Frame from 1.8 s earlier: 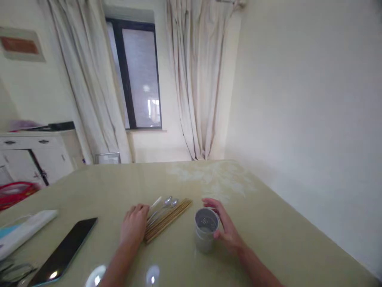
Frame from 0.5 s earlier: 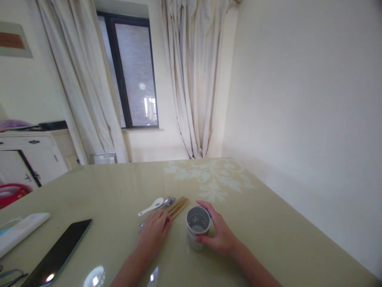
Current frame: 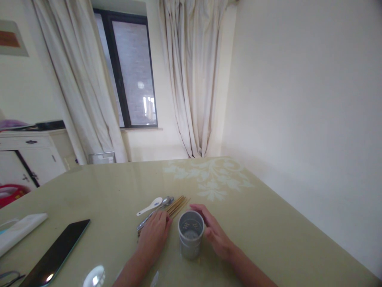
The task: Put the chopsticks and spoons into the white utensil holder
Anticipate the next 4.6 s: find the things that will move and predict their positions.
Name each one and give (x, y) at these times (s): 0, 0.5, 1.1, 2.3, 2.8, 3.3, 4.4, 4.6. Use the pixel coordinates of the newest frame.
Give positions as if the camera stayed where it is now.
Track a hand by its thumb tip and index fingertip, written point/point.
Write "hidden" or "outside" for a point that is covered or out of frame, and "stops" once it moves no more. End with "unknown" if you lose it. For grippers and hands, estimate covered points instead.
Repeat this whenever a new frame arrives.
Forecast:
wooden chopstick: hidden hidden hidden hidden (177, 210) (225, 190) hidden hidden
wooden chopstick: hidden hidden hidden hidden hidden hidden (203, 202) (235, 192)
right hand: (205, 233)/(191, 208) (203, 199)/(200, 200) (206, 203)/(202, 198) (240, 187)/(237, 185) (200, 202)/(195, 207) (227, 188)/(223, 188) (213, 193)/(209, 197) (247, 185)/(241, 182)

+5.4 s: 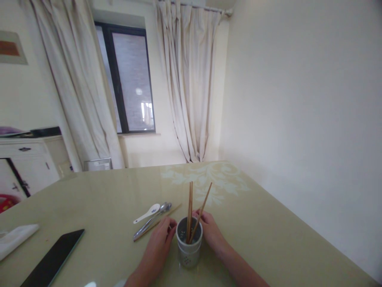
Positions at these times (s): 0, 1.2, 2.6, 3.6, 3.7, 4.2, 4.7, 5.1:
long metal spoon: (154, 219) (154, 219) (178, 215) (227, 207) (228, 202) (203, 216) (194, 217) (194, 217)
long metal spoon: (150, 219) (150, 219) (150, 219) (150, 219) (150, 219) (157, 219) (169, 216) (192, 208)
left hand: (175, 226)/(178, 231) (179, 228)/(184, 229) (171, 223)/(172, 227) (149, 221)/(155, 216) (146, 222)/(151, 218) (151, 222)/(152, 225) (169, 219)/(171, 223) (179, 226)/(185, 225)
right hand: (191, 212)/(189, 222) (191, 215)/(192, 220) (206, 211)/(205, 224) (236, 191)/(233, 193) (240, 192)/(237, 192) (211, 204)/(211, 200) (205, 210)/(200, 217) (194, 210)/(192, 216)

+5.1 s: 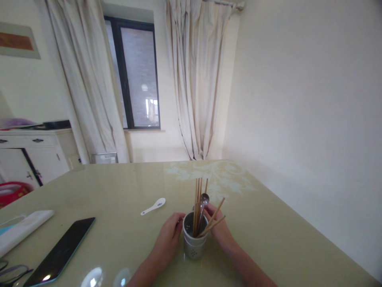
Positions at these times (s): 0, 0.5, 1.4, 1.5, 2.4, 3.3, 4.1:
white utensil holder: (195, 235) (195, 235) (195, 235) (195, 235) (193, 237) (202, 219) (231, 199)
long metal spoon: (202, 202) (225, 196) (214, 219) (214, 219) (214, 219) (214, 219) hidden
white ceramic spoon: (154, 206) (158, 204) (162, 201) (163, 197) (223, 235) stops
left hand: (185, 221)/(190, 220) (154, 212)/(159, 202) (161, 202)/(162, 199) (163, 197)/(163, 195) (186, 214)/(182, 205) (200, 239)/(193, 217) (194, 237)/(191, 239)
right hand: (200, 206)/(197, 212) (240, 189)/(235, 189) (210, 210)/(199, 209) (214, 208)/(201, 207) (195, 226)/(193, 208) (196, 220)/(200, 205) (226, 197)/(232, 195)

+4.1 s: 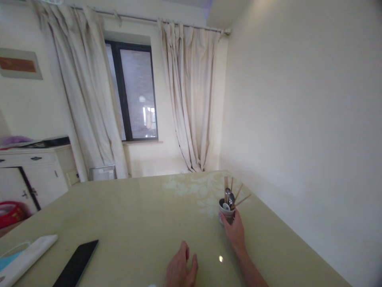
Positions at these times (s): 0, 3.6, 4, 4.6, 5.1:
white utensil holder: (227, 213) (207, 227) (189, 256) (189, 245) (189, 245)
right hand: (222, 211)/(228, 208) (205, 236)/(210, 221) (185, 275)/(189, 240) (201, 227)/(196, 221) (196, 218)/(195, 216)

